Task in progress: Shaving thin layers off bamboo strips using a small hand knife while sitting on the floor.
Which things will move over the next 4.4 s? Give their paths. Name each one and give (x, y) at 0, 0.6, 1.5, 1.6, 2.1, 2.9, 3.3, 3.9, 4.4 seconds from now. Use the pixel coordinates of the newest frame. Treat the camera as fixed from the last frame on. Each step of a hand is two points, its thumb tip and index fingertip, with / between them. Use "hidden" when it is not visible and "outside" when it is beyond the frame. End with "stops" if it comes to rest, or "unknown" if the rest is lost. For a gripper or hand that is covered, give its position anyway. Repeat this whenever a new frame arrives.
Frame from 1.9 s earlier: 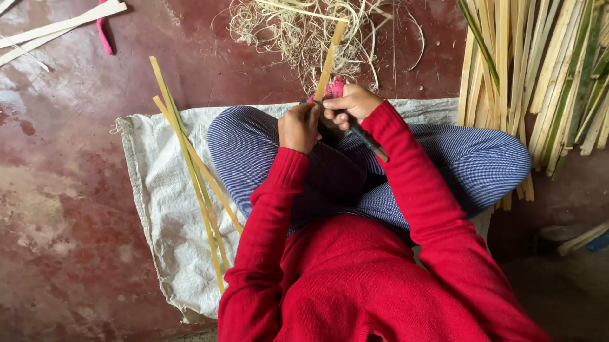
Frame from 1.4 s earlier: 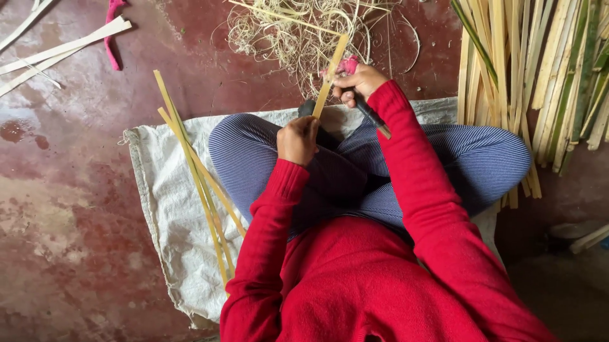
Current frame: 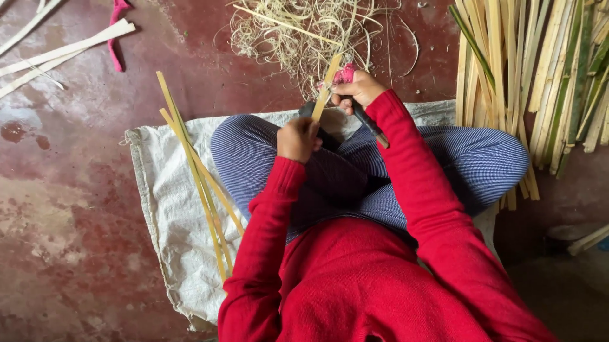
flat yellow bamboo strip: (320, 106) (320, 94) (321, 105) (320, 99) (320, 93) (322, 114) (319, 102) (328, 112) (318, 91)
small dark-handled knife: (364, 118) (360, 122) (400, 81) (391, 92) (361, 122) (411, 80) (359, 121) (384, 98) (365, 119)
left hand: (320, 122)/(318, 123) (323, 105)/(316, 111) (322, 118)/(321, 116) (318, 110)/(320, 107) (317, 109)/(318, 112) (317, 130)/(318, 135) (318, 115)/(318, 121) (320, 133)/(319, 133) (317, 106)/(322, 107)
right hand: (332, 89)/(335, 87) (326, 96)/(331, 96) (384, 33)/(377, 31) (373, 43)/(365, 39) (329, 87)/(325, 83) (391, 36)/(384, 29) (328, 95)/(331, 94) (373, 52)/(371, 49) (339, 79)/(333, 75)

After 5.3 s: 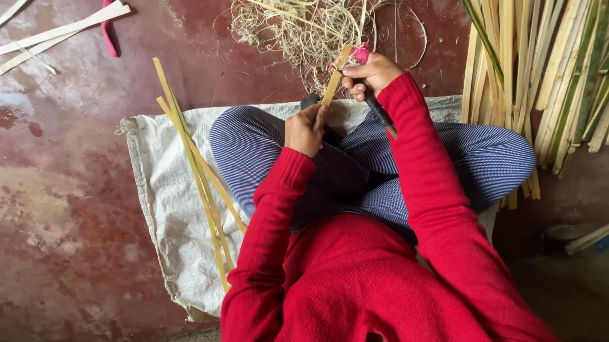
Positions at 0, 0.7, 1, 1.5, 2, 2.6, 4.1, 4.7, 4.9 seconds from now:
flat yellow bamboo strip: (329, 95) (331, 91) (327, 88) (336, 99) (332, 91) (335, 109) (329, 75) (327, 92) (332, 104)
small dark-handled knife: (374, 105) (373, 113) (361, 126) (404, 95) (372, 115) (389, 97) (366, 117) (369, 112) (407, 88)
left hand: (325, 109)/(329, 113) (325, 110)/(326, 118) (322, 104)/(323, 111) (327, 125)/(329, 129) (327, 109)/(325, 113) (325, 134)/(323, 138) (332, 89)/(327, 100) (328, 100)/(328, 116) (330, 115)/(327, 117)
right hand: (346, 70)/(338, 62) (348, 74)/(346, 67) (326, 96)/(322, 86) (382, 48)/(376, 43) (339, 84)/(335, 80) (374, 47)/(369, 46) (334, 83)/(336, 81) (345, 69)/(335, 67) (388, 39)/(383, 34)

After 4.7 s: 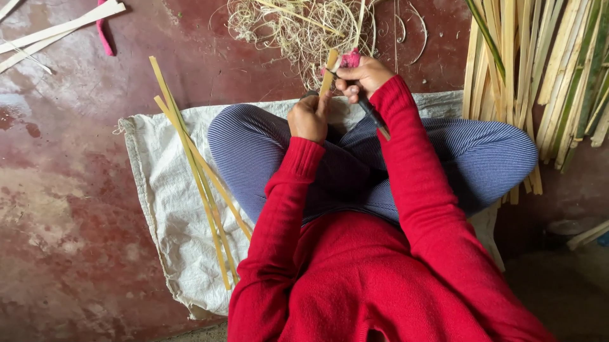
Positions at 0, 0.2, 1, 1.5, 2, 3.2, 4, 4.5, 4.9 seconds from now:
flat yellow bamboo strip: (324, 89) (330, 101) (326, 75) (336, 97) (332, 87) (334, 91) (326, 97) (326, 100) (328, 87)
small dark-handled knife: (367, 108) (406, 84) (365, 117) (398, 82) (374, 109) (375, 109) (371, 109) (393, 92) (368, 116)
left hand: (326, 97)/(326, 113) (329, 112)/(325, 114) (331, 88)/(327, 96) (331, 109)/(330, 112) (327, 101)/(330, 106) (329, 104)/(329, 111) (322, 111)/(327, 120) (321, 120)/(325, 128) (325, 103)/(325, 95)
right hand: (342, 65)/(333, 63) (386, 34)/(381, 30) (334, 82)/(336, 82) (381, 37)/(373, 31) (346, 72)/(343, 69) (346, 77)/(337, 70) (340, 78)/(341, 78) (369, 45)/(359, 38) (337, 83)/(332, 77)

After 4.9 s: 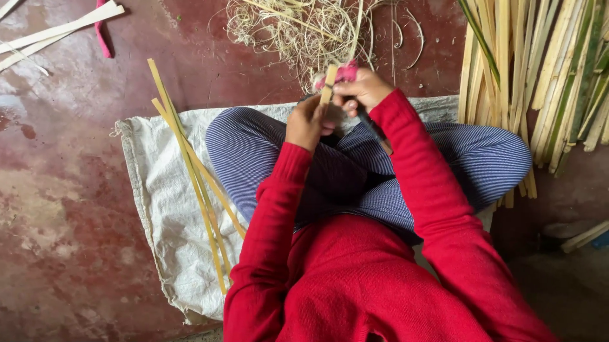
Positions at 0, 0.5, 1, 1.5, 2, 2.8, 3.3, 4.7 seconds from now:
flat yellow bamboo strip: (326, 93) (327, 101) (335, 87) (354, 76) (388, 53) (371, 67) (351, 70) (321, 85)
small dark-handled knife: (366, 122) (397, 96) (375, 132) (388, 90) (439, 62) (399, 84) (379, 70) (356, 139)
left hand: (323, 108)/(324, 100) (325, 107)/(325, 111) (331, 102)/(333, 105) (341, 100)/(341, 106) (327, 121)/(330, 126) (320, 135)/(331, 135) (318, 149)/(321, 158) (309, 133)/(316, 141)
right hand: (336, 88)/(330, 83) (372, 50)/(366, 42) (351, 77)/(340, 62) (374, 41)/(385, 38) outside (409, 21)/(408, 17) (376, 20)/(382, 21) (325, 114)/(320, 112)

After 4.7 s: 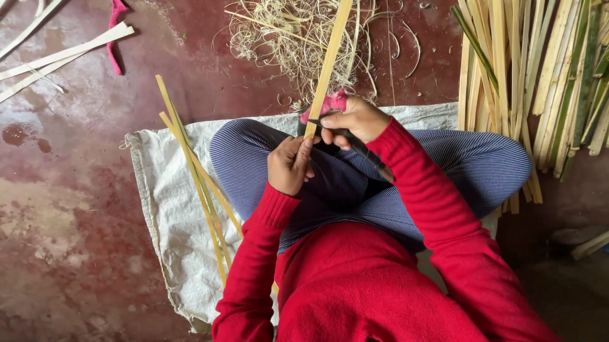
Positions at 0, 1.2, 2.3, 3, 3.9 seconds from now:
flat yellow bamboo strip: (321, 93) (326, 113) (345, 103) (342, 106) (337, 115)
small dark-handled knife: (356, 144) (376, 121) (367, 131) (374, 138) (374, 149)
left hand: (309, 139)/(316, 146) (310, 173)/(314, 181) (325, 153)/(329, 145) (327, 140)/(330, 122) (336, 125)/(333, 109)
right hand: (325, 121)/(320, 119) (368, 67)/(368, 65) (354, 84)/(365, 84) (374, 85)/(363, 96) (347, 117)/(339, 109)

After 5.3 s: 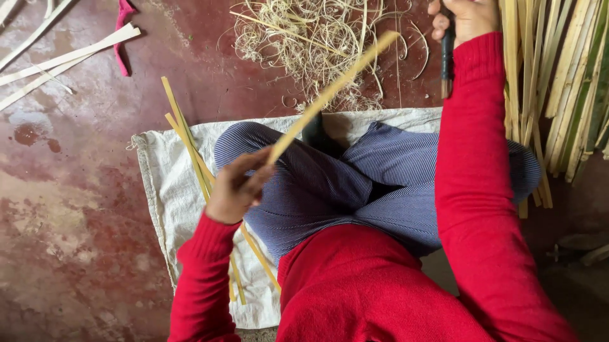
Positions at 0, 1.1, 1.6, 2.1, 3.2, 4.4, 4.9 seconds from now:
flat yellow bamboo strip: (319, 105) (389, 65) (344, 106) (329, 110) (323, 118) (330, 124) (330, 136)
small dark-handled knife: (447, 49) (416, 112) (389, 124) (368, 132) (366, 142) (401, 121) (441, 99)
left hand: (268, 168)/(270, 147) (191, 127)/(181, 114) (330, 120)/(324, 116) (322, 127)/(314, 129) (315, 121)/(311, 134) (307, 143)/(306, 144) (291, 170)/(290, 167)
right hand: outside (425, 56)/(424, 60) (390, 64)/(387, 84) (358, 82)/(358, 84) (339, 105)/(332, 100) (379, 77)/(370, 70) (424, 50)/(420, 43)

